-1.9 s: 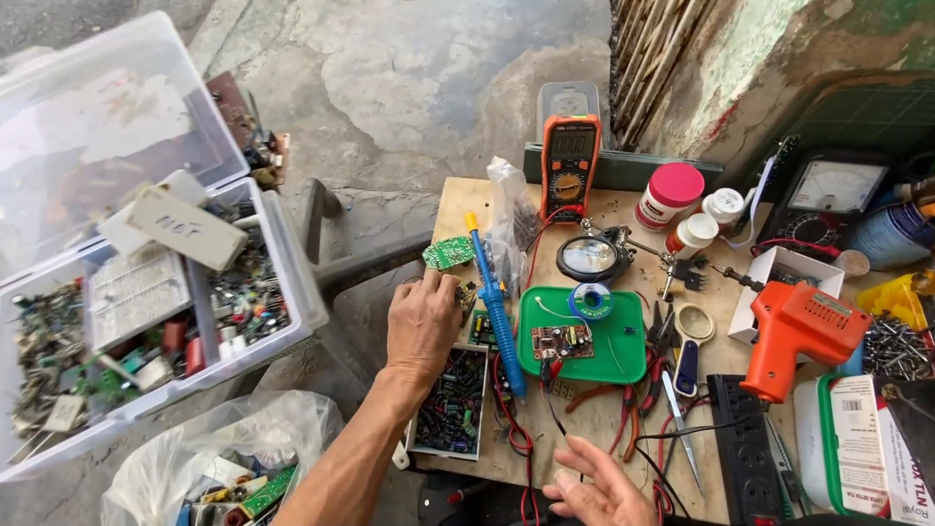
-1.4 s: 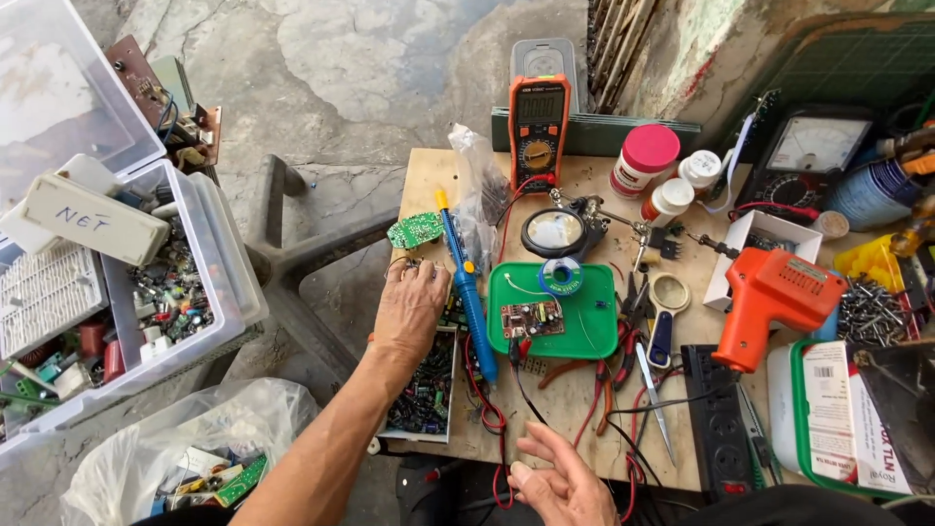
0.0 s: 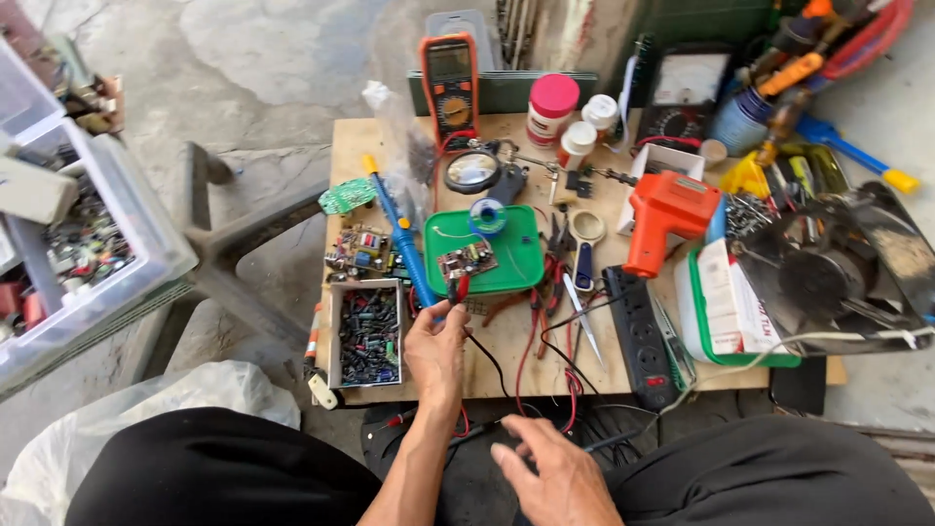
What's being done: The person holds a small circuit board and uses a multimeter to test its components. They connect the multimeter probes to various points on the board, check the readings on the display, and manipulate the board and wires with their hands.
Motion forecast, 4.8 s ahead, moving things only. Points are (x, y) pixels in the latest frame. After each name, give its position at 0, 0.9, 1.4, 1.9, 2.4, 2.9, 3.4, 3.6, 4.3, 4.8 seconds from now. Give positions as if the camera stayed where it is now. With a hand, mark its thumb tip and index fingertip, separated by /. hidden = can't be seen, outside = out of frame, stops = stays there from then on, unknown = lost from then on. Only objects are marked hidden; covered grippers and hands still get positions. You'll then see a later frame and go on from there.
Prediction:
small brown circuit board with white wire: (467, 262) (468, 267) (465, 290) (464, 349) (451, 356) stops
red and black alligator clip leads: (459, 289) (465, 291) (463, 316) (459, 388) (460, 399) (454, 400) (448, 400) stops
left hand: (458, 311)/(456, 307) (459, 316)/(464, 319) (436, 317)/(457, 316) (443, 377)/(454, 358) (439, 393)/(436, 366) (438, 394)/(445, 371) (438, 395)/(444, 367) (439, 396)/(446, 370) (443, 400)/(453, 372) (441, 393)/(442, 362)
right hand: (502, 458)/(508, 425) (468, 300)/(468, 295) (467, 321)/(467, 311) (467, 401)/(463, 379) (469, 413)/(464, 389) (462, 416)/(458, 390) (458, 416)/(451, 389) stops

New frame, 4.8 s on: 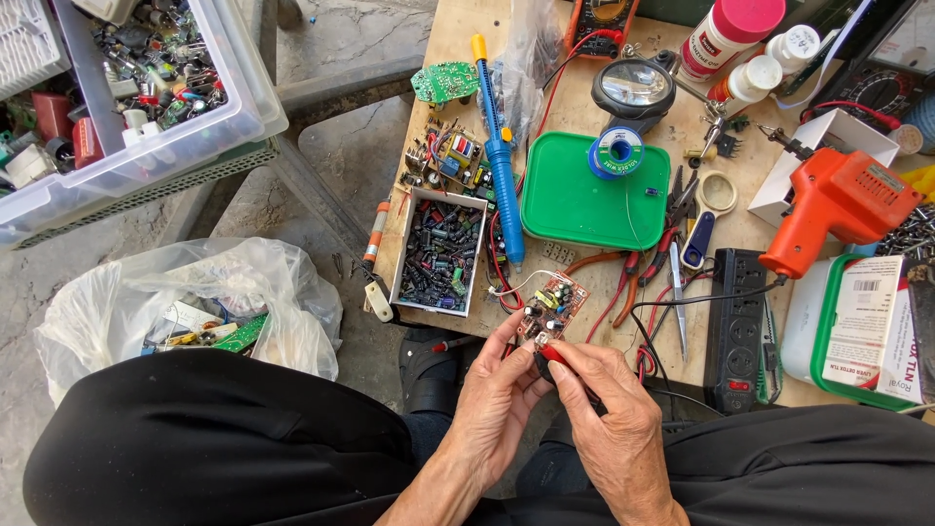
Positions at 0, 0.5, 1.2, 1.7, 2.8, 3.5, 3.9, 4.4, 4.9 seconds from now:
red and black alligator clip leads: (548, 357) (552, 357) (551, 358) (552, 359) (554, 360) (552, 361) (544, 362) (533, 369) (535, 379)
left hand: (530, 348)/(527, 311) (530, 347)/(523, 306) (529, 347)/(521, 307) (528, 346)/(520, 303) (530, 347)/(530, 308) (527, 346)/(525, 310) (502, 338)/(518, 305) (512, 334)/(518, 309) (520, 342)/(535, 315)
right hand: (554, 379)/(551, 344) (558, 376)/(555, 344) (559, 378)/(556, 345) (558, 379)/(555, 347) (558, 378)/(555, 348) (557, 380)/(553, 348) (551, 383)/(547, 348) (559, 378)/(558, 348) (574, 369)/(578, 330)

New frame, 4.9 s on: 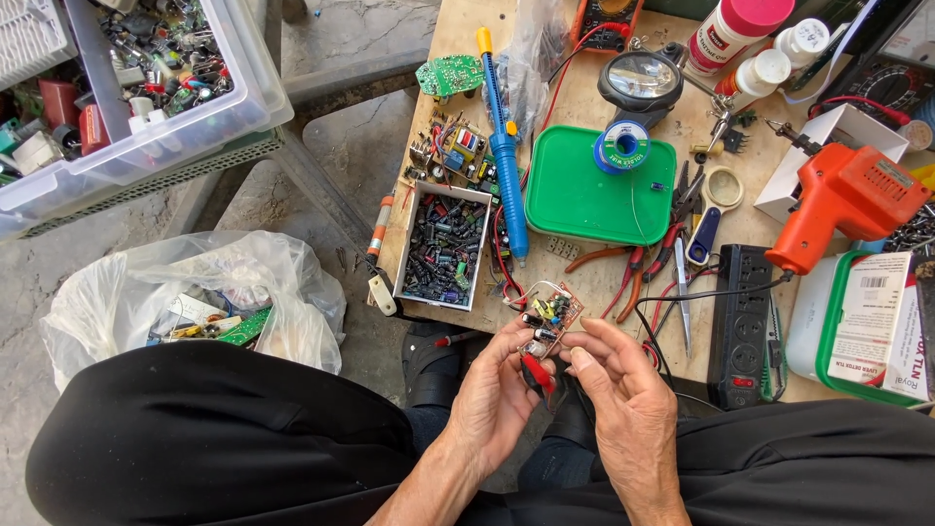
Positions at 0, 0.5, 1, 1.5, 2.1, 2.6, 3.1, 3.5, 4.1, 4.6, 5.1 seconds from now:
red and black alligator clip leads: (538, 374) (545, 379) (551, 382) (553, 383) (554, 383) (554, 384) (552, 385) (544, 386) stops
left hand: (523, 336)/(538, 310) (536, 334)/(538, 319) (542, 340)/(537, 320) (546, 342)/(541, 322) (550, 345)/(543, 321) (550, 347)/(545, 320) (548, 346)/(546, 319) (540, 342)/(545, 320) stops
right hand: (577, 364)/(582, 325) (583, 354)/(588, 319) (584, 352)/(589, 318) (584, 352)/(590, 319) (587, 351)/(593, 319) (594, 346)/(594, 319) stops

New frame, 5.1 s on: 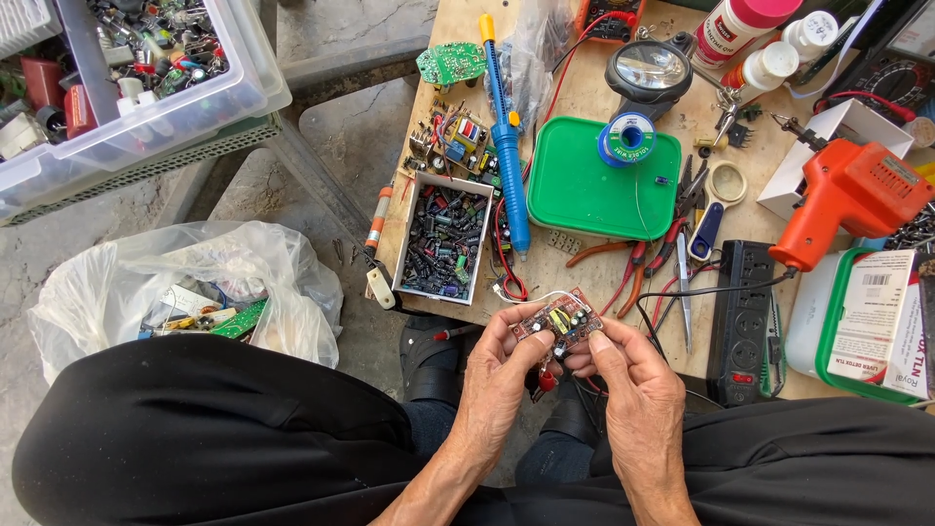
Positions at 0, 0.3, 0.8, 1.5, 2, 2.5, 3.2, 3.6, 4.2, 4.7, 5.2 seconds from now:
small brown circuit board with white wire: (555, 324) (555, 324) (554, 325) (555, 327) (553, 326) (550, 326) (549, 334) (548, 344) (549, 350) stops
left hand: (543, 340)/(547, 307) (549, 340)/(548, 309) (547, 335)/(545, 311) (543, 337)/(544, 312) (538, 330)/(542, 313) (551, 342)/(540, 314) (562, 357)/(543, 320) (566, 363)/(551, 325) (566, 369)/(555, 329) stops
right hand: (598, 344)/(587, 321) (597, 343)/(587, 322) (592, 347)/(582, 326) (594, 346)/(582, 327) (592, 346)/(579, 327) (591, 347)/(578, 329) (596, 356)/(607, 319) (581, 369)/(581, 336) (589, 363)/(590, 346) (583, 378)/(575, 346) (587, 373)/(584, 349)

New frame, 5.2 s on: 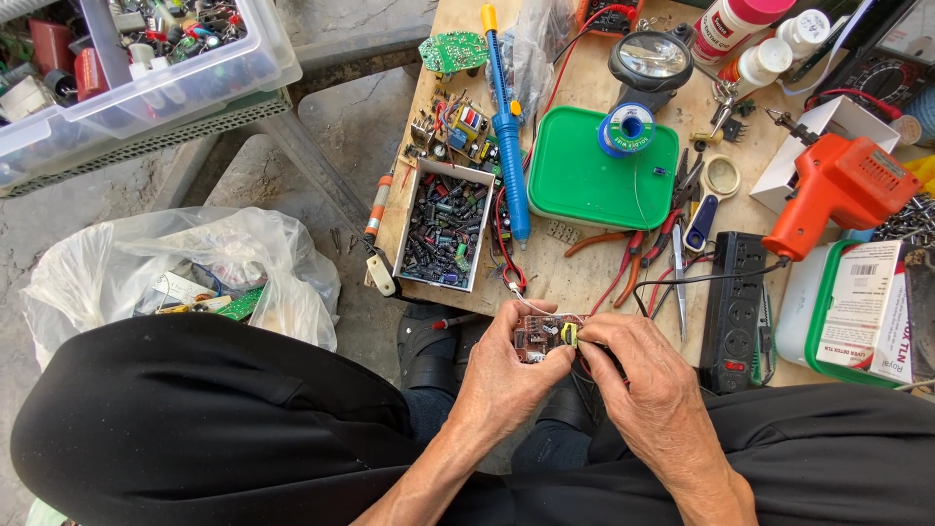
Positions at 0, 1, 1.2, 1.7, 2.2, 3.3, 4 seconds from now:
small brown circuit board with white wire: (549, 338) (548, 340) (550, 343) (553, 335) (553, 338) (566, 336) (573, 341)
red and black alligator clip leads: hidden hidden hidden (533, 380) (528, 380) (544, 387) (564, 385)
left hand: (565, 356)/(554, 312) (566, 359)/(558, 321) (571, 361)/(561, 323) (558, 347)/(553, 322) (547, 335)/(548, 317) (553, 330)/(557, 319) (538, 318)/(566, 319)
right hand: (587, 358)/(584, 334) (587, 351)/(589, 339) (592, 346)/(594, 332) (588, 353)/(586, 324) (583, 355)/(583, 322) (580, 356)/(597, 302) (588, 335)/(599, 294)

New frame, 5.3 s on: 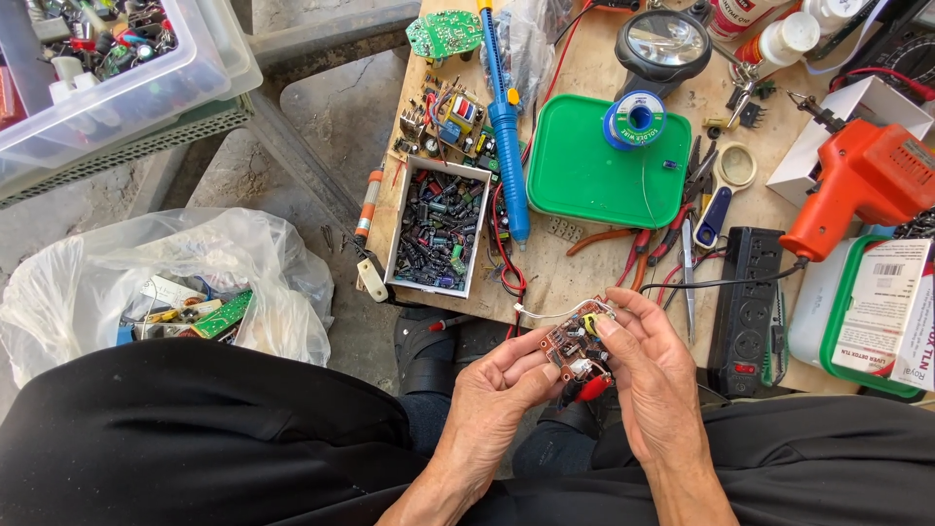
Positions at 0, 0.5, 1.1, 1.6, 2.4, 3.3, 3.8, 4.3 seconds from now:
small brown circuit board with white wire: (580, 340) (582, 336) (581, 335) (575, 326) (553, 276) (541, 261) (532, 264) (556, 272)
red and black alligator clip leads: (589, 389) (603, 378) (599, 378) (573, 371) (522, 309) (507, 294) (498, 302) (534, 321)
left hand: (551, 372)/(554, 333) (572, 380)/(554, 332) (563, 377)/(552, 326) (553, 366)/(526, 310) (550, 315)/(539, 284) (536, 295)/(514, 277) (525, 300)/(509, 285) (574, 319)/(535, 271)
right hand: (607, 331)/(607, 293) (605, 323)/(588, 300) (607, 323)/(594, 301) (605, 324)/(604, 292) (627, 351)/(632, 297) outside outside outside

